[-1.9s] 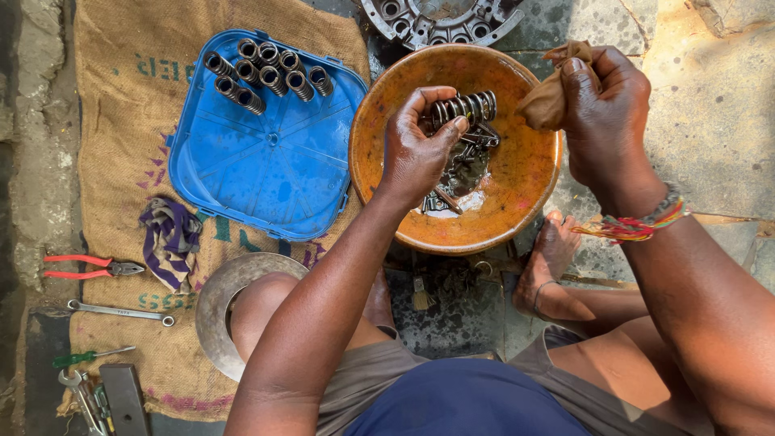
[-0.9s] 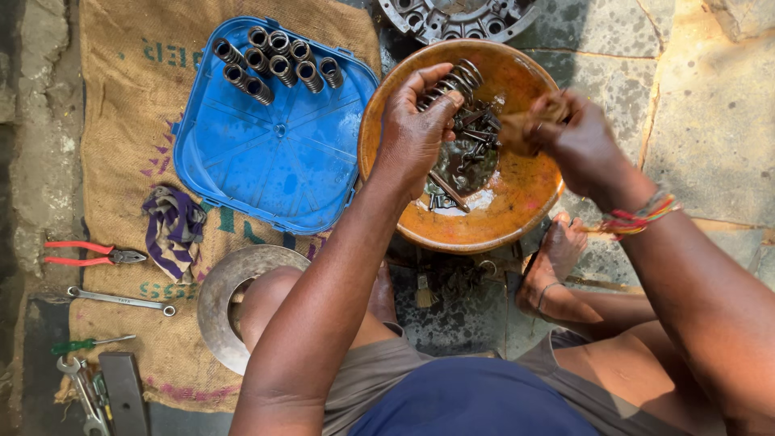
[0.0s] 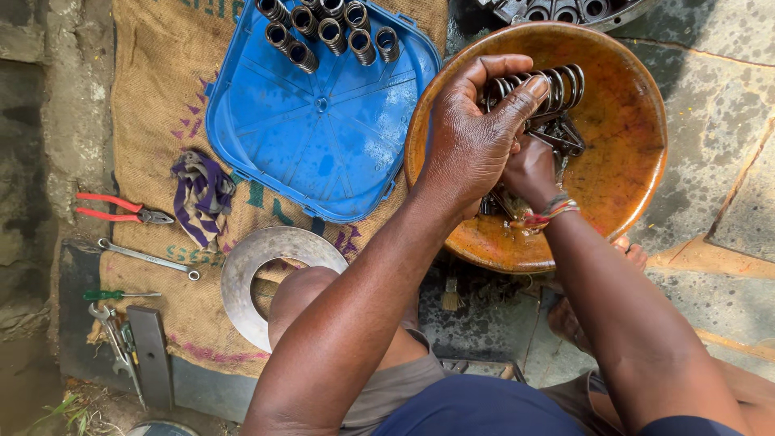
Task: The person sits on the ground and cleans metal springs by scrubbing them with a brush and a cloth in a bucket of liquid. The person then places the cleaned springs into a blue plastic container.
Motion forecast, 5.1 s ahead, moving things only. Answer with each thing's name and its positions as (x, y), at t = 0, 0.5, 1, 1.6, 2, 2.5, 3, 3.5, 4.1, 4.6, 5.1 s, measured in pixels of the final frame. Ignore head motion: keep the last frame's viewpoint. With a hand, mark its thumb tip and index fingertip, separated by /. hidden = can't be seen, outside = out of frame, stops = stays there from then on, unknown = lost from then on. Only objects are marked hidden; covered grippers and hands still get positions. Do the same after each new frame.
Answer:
steel coil spring: (535, 91) (530, 98) (546, 89) (592, 89) (604, 127) (589, 167) (587, 149) (603, 148) (605, 144) (611, 148) (573, 104)
brown cloth rag: hidden hidden (640, 118) (636, 107) (624, 134) (593, 160) (601, 156) (614, 152) (614, 153) (621, 152) (667, 131)
left hand: (543, 87)/(531, 67) (538, 92)/(527, 76) (551, 92)/(541, 65) (605, 69)/(608, 67) (618, 115)/(599, 106) (572, 182)/(617, 150) (595, 142)/(574, 135) (618, 154)/(608, 123) (622, 146)/(607, 120) (640, 152)/(605, 127) (560, 105)/(552, 100)
right hand: (488, 152)/(496, 150) (494, 154)/(502, 155) (672, 98)/(670, 91) (661, 117)/(683, 96) (591, 166)/(631, 101) (550, 192)/(552, 160) (588, 155)/(602, 143) (577, 153)/(597, 131) (599, 144)/(611, 129) (604, 140)/(620, 129) (632, 123)/(656, 100)

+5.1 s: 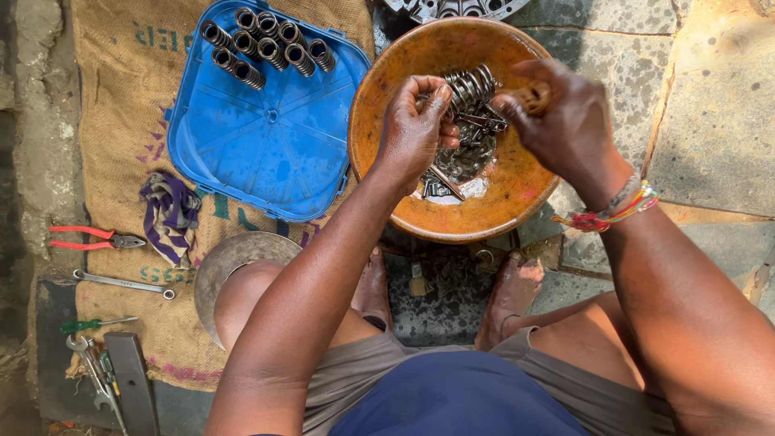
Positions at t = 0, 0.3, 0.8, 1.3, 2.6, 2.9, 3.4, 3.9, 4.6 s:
steel coil spring: (461, 88) (473, 89) (474, 96) (476, 85) (486, 107) (494, 107) (488, 117) (461, 83) (438, 56)
brown cloth rag: (528, 97) (547, 93) (532, 106) (577, 81) (546, 100) (549, 95) (539, 98) (548, 93) hidden
left hand: (449, 90)/(447, 88) (464, 101)/(461, 79) (467, 109)/(467, 83) (463, 91)/(463, 78) (468, 87)/(477, 94) (486, 99)/(482, 97) (480, 91)/(484, 100) (450, 66)/(461, 71) (427, 46)/(424, 18)
right hand: (499, 94)/(515, 74) (544, 72)/(536, 72) (521, 116)/(507, 91) (550, 73)/(553, 72) (515, 113)/(519, 84) (523, 101)/(521, 78) (514, 101)/(509, 82) (535, 99)/(541, 75) (449, 148)/(440, 126)

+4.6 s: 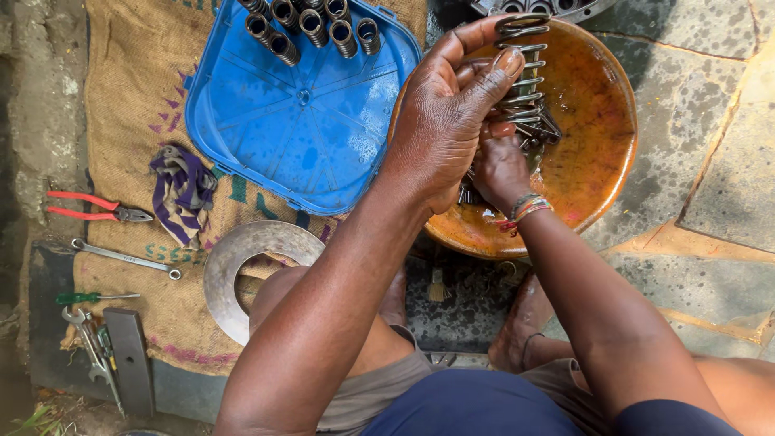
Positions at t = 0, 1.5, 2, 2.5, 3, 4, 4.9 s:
steel coil spring: (521, 73) (575, 123) (551, 130) (555, 130) (554, 135) (539, 129) (540, 144)
brown cloth rag: hidden (624, 105) (604, 148) (585, 138) (569, 129) hidden hidden
left hand: (515, 61)/(509, 24) (578, 153)/(595, 108) (565, 148)/(568, 115) (568, 130)/(557, 110) (559, 160)/(545, 128) (544, 116)/(525, 119) (556, 122)/(503, 166)
right hand: (479, 158)/(474, 132) (632, 69)/(616, 79) (582, 176)/(570, 111) (557, 133)/(559, 109) (548, 145)/(561, 121) (557, 137)/(573, 124) (540, 160)/(568, 129)

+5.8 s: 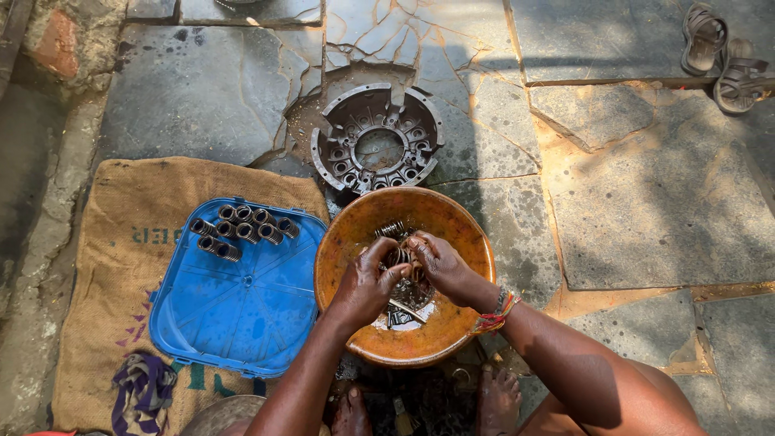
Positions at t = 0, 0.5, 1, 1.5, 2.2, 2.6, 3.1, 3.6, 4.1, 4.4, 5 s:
steel coil spring: (403, 258) (384, 256) (351, 250) (351, 258) (378, 267) (383, 272) (371, 257) (382, 264) (383, 266) (384, 254) (358, 269)
brown cloth rag: (418, 254) (433, 262) hidden hidden (423, 264) (374, 243) (406, 231) (424, 244) (430, 245) (435, 246) (437, 258)
left hand: (409, 269)/(399, 248) (381, 252)/(379, 238) (344, 239)/(348, 235) (346, 243)/(345, 237) (382, 261)/(375, 254) (387, 267)/(390, 262) (387, 253)/(370, 244) (394, 261)/(375, 241) (378, 276)/(360, 253) (384, 264)/(372, 242) (364, 279)/(356, 258)
right hand: (409, 245)/(406, 251) (434, 272)/(435, 257) (393, 299)/(378, 290) (402, 302)/(381, 288) (423, 250)/(417, 248) (362, 238)/(362, 245) (392, 232)/(397, 218) (418, 263)/(419, 231) (423, 260)/(413, 240) (439, 263)/(433, 234) (435, 274)/(427, 243)

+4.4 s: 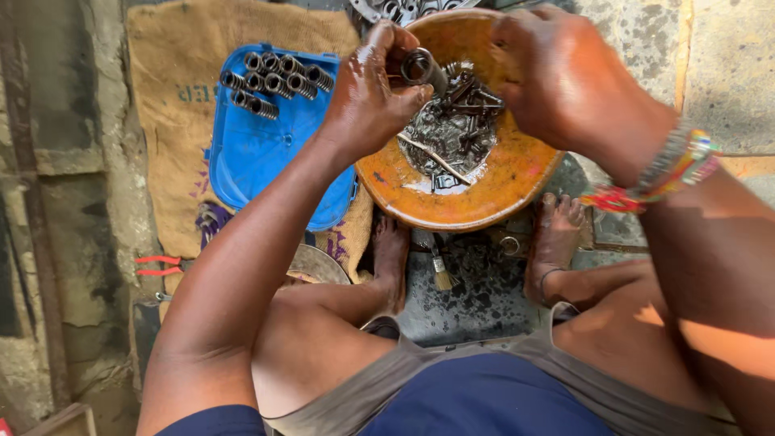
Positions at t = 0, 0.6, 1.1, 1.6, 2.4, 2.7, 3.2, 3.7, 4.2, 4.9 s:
steel coil spring: (423, 71) (401, 90) (391, 83) (271, 89) (292, 85) stops
brown cloth rag: (501, 58) (508, 77) (551, 83) (581, 110) (565, 121) (549, 117) (532, 100) (503, 107) (456, 124) (431, 82)
steel coil spring: (442, 58) (442, 58) (442, 58) (442, 58) (442, 58) (435, 57) (425, 56) (388, 103) (398, 124) (428, 102)
left hand: (427, 85)/(410, 50) (410, 101)/(398, 71) (398, 103)/(382, 71) (283, 94)/(264, 82) (344, 84)/(327, 67) (437, 98)/(456, 57) (423, 77)/(416, 35) (344, 96)/(362, 82) (363, 119)/(379, 108) (384, 96)/(408, 90)
right hand: (504, 88)/(503, 36) (500, 102)/(497, 50) (540, 108)/(535, 55) (568, 136)/(567, 94) (557, 145)/(550, 97) (547, 133)/(536, 95) (530, 99)/(531, 97) (506, 117)/(504, 97) (458, 131)/(455, 107) (443, 80)/(450, 71)

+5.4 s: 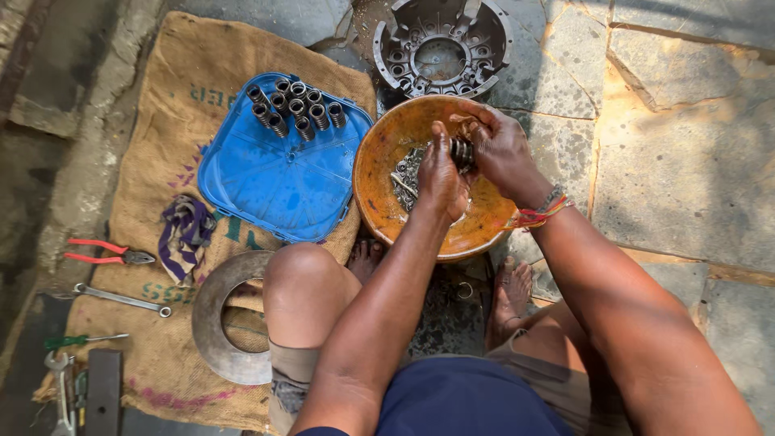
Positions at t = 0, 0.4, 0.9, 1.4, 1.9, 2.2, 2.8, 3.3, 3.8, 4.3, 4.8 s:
brown cloth rag: (469, 128) (456, 113) (466, 110) (470, 109) (483, 103) (478, 103) (485, 107) (485, 102) (483, 104) (486, 104) (480, 97)
steel coil spring: (461, 151) (475, 134) (453, 75) (465, 75) (476, 76) (472, 83) (471, 83) (479, 74) (476, 74) (476, 73) (462, 83)
left hand: (435, 129)/(455, 125) (426, 110)/(440, 126) (449, 74)/(440, 97) (471, 97)/(459, 93) (483, 104)/(464, 96) (474, 93)/(455, 120) (482, 101)/(467, 117) (483, 104)/(471, 91) (483, 104)/(463, 86) (485, 106)/(465, 90) (451, 81)/(447, 113)
right hand: (470, 126)/(460, 112) (466, 104)/(451, 98) (465, 133)/(458, 74) (456, 123)/(463, 117) (470, 118)/(484, 106) (469, 104)/(485, 100) (479, 107)/(488, 100) (478, 107)/(488, 99) (476, 107)/(487, 100) (477, 110)/(489, 102) (461, 115)/(469, 73)

